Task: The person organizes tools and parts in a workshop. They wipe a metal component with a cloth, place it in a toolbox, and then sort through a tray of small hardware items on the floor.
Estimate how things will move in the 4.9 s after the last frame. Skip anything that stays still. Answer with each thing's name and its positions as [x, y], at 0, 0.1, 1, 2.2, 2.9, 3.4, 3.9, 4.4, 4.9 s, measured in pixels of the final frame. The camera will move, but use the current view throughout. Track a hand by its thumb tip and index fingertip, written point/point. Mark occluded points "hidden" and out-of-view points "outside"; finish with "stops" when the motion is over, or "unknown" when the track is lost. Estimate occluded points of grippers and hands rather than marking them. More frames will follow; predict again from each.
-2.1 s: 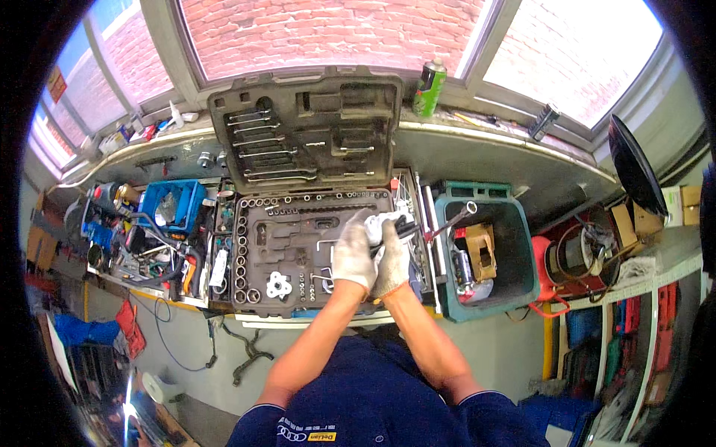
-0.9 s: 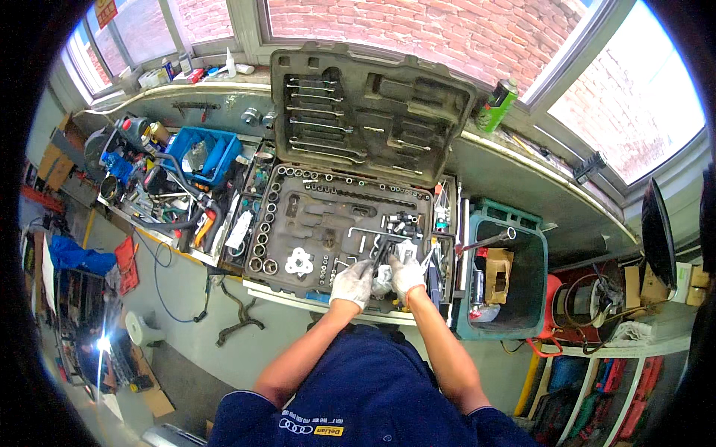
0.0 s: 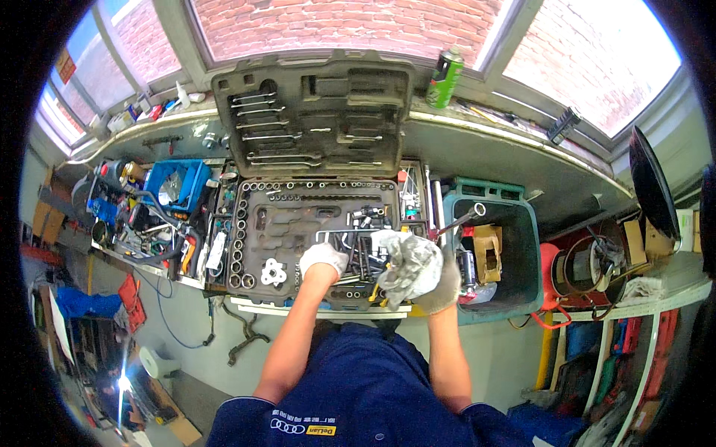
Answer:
stained white rag: [407, 266] [400, 266] [397, 294] [393, 283] [415, 291] [411, 259] [431, 254] [461, 260] [422, 272]
dark metal driver bit: [340, 248] [334, 252] [393, 260] [383, 269] hidden hidden [379, 300] [309, 276] hidden
left hand: [340, 256]/[328, 259] [336, 257]/[324, 257] [375, 274]/[375, 263] [372, 285]/[367, 290] [397, 310]/[416, 304] [404, 295]/[413, 293] [375, 308]/[365, 305] [326, 283]/[306, 285] [341, 258]/[329, 261]
right hand: [447, 244]/[412, 236] [431, 248]/[404, 239] [395, 275]/[387, 274] [412, 274]/[409, 256] [439, 265]/[423, 255] [440, 232]/[424, 231] [469, 225]/[456, 224] [486, 248]/[468, 235] [440, 263]/[421, 249]

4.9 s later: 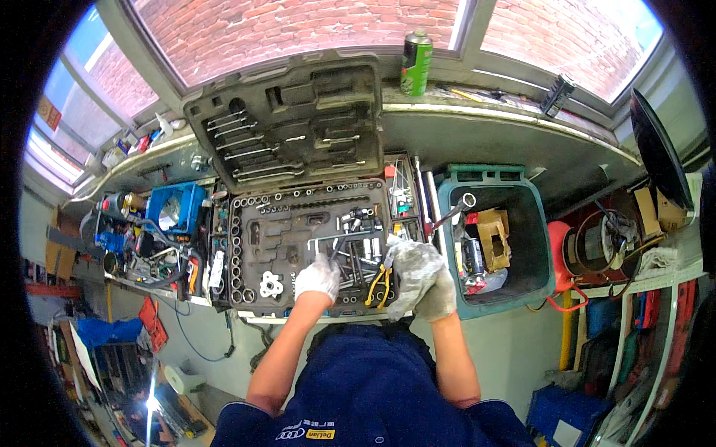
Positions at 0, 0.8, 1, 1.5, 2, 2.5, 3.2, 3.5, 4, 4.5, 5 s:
stained white rag: [414, 272] [419, 260] [416, 254] [451, 256] [425, 274] [416, 276] [425, 278] [425, 278] [423, 277] [422, 279] [417, 278]
long black driver bit: [333, 253] [365, 269] [377, 275] [411, 292] [398, 279] [394, 266] [405, 293] [407, 292] [400, 293] stops
left hand: [334, 262]/[323, 266] [400, 321]/[401, 311] [392, 297]/[388, 287] [407, 309]/[390, 301] [385, 301]/[369, 303] [376, 283]/[368, 274] [382, 304]/[376, 293] [378, 305]/[375, 298] [375, 304]/[373, 293] [382, 302]/[373, 291] [369, 305]/[369, 296]
right hand: [431, 261]/[411, 247] [429, 238]/[416, 232] [449, 225]/[429, 226] [483, 225]/[468, 220] [421, 274]/[418, 245] [421, 271]/[401, 252] [418, 279]/[405, 261] [410, 289]/[407, 258] [406, 290]/[401, 263] stops

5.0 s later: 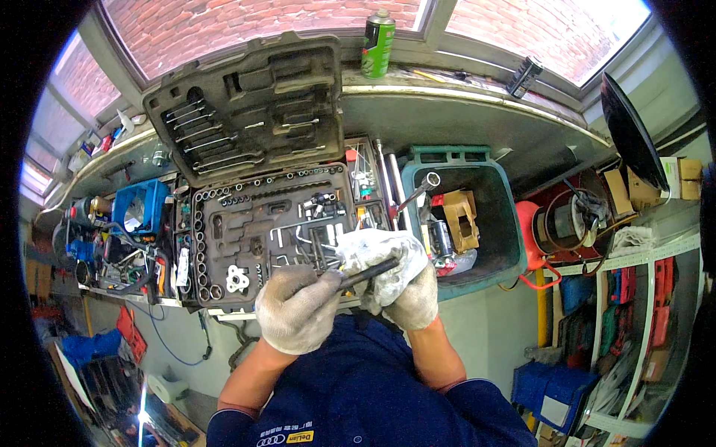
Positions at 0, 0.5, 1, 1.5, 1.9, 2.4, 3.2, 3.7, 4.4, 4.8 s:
stained white rag: [383, 260] [363, 256] [358, 272] [381, 259] [382, 267] [354, 279] [358, 277] [405, 236] [392, 278] [366, 274]
long black driver bit: [362, 276] [342, 262] [320, 296] [274, 273] [271, 274] [269, 274] [269, 274] hidden hidden hidden
dark metal driver bit: hidden hidden hidden hidden [301, 251] [336, 289] [350, 304] [267, 265] [269, 272] [269, 272]
dark metal driver bit: hidden hidden hidden hidden hidden [323, 257] [323, 257] [323, 257] [315, 253] [338, 270]
left hand: [335, 291]/[333, 282] [328, 278]/[322, 268] [318, 307]/[311, 300] [282, 275]/[271, 277] [307, 247]/[296, 253] [338, 305]/[334, 298] [366, 314]/[364, 319] [284, 283]/[274, 283] [320, 260]/[306, 262] [338, 294]/[325, 290]
right hand: [369, 272]/[362, 242] [356, 268]/[341, 253] [364, 257]/[357, 258] [390, 250]/[381, 248] [380, 280]/[373, 255] [353, 312]/[355, 304] [368, 295]/[369, 286] [403, 256]/[405, 242] [403, 289]/[389, 261] [377, 281]/[365, 253]

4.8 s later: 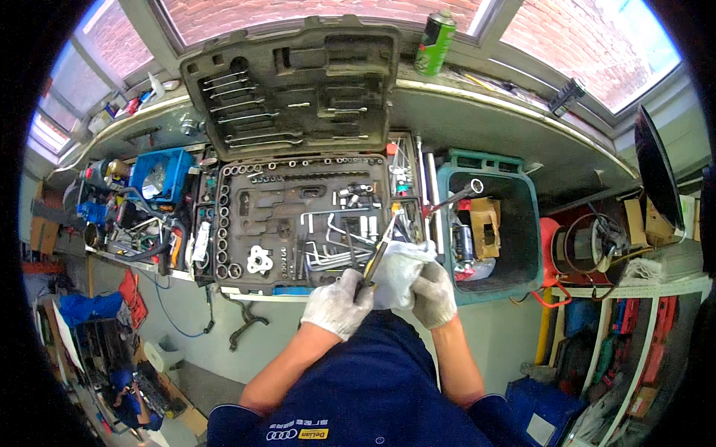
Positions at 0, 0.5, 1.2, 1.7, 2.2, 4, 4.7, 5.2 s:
stained white rag: [401, 272] [392, 265] [442, 259] [414, 274] [418, 273] [411, 267] [368, 215] [373, 224]
dark metal driver bit: [374, 265] [387, 268] [374, 295] [291, 254] [291, 257] [291, 257] hidden hidden
dark metal driver bit: [350, 247] [350, 247] [350, 247] [350, 247] [350, 241] [379, 292] [296, 260] hidden
left hand: [368, 289]/[355, 282] [379, 295]/[373, 277] [361, 304]/[356, 301] [290, 267]/[278, 274] [359, 246]/[344, 252] [388, 301]/[381, 288] [274, 277]/[279, 275] [269, 284]/[274, 283]
right hand: [412, 280]/[400, 250] [395, 268]/[383, 255] [468, 239]/[457, 229] [432, 268]/[422, 246] [427, 275]/[420, 252] [404, 271]/[406, 252] [333, 246]/[344, 242] [294, 251]/[318, 248]

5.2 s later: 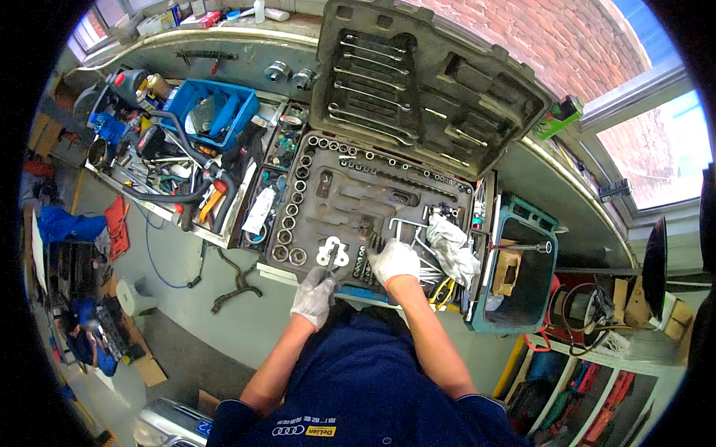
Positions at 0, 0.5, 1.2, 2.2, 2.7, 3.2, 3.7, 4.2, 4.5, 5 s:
bunch of dark driver bits: [375, 250] [378, 242] [406, 289] [304, 238] [276, 222] [237, 186] [215, 172] [230, 122] hidden hidden
left hand: [332, 280]/[336, 279] [370, 234]/[362, 230] [375, 246]/[361, 240] [298, 224]/[298, 216] [263, 219]/[265, 200] [237, 216]/[267, 181] [240, 193]/[246, 173] [232, 140]/[231, 141] [234, 129]/[229, 135] [215, 352]/[206, 347]
right hand: [367, 251]/[388, 254] [376, 254]/[389, 254] [416, 269]/[406, 262] [311, 232]/[305, 215] [288, 219]/[283, 204] [234, 199]/[242, 193] [204, 173]/[205, 160] [300, 99]/[294, 99] [282, 192]/[278, 190] [183, 275]/[182, 275]

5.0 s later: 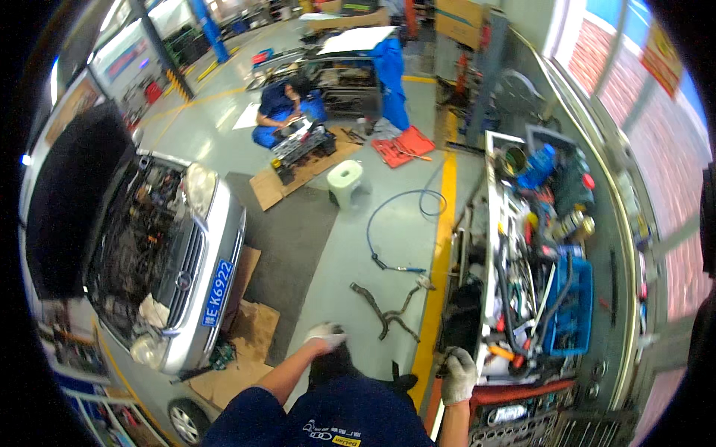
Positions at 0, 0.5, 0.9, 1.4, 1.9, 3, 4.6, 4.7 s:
left hand: [344, 344]/[344, 328] [262, 262]/[264, 264] [247, 201]/[249, 204] [209, 145]/[212, 145] [202, 108]/[205, 109] [213, 76]/[215, 77] [220, 34]/[223, 33] [222, 34]/[224, 33]
right hand: [452, 358]/[449, 352] [283, 198]/[288, 195] [262, 164]/[265, 163] [219, 111]/[221, 112] [216, 89]/[217, 89] [227, 62]/[229, 63] [233, 30]/[233, 32] [232, 30]/[232, 32]

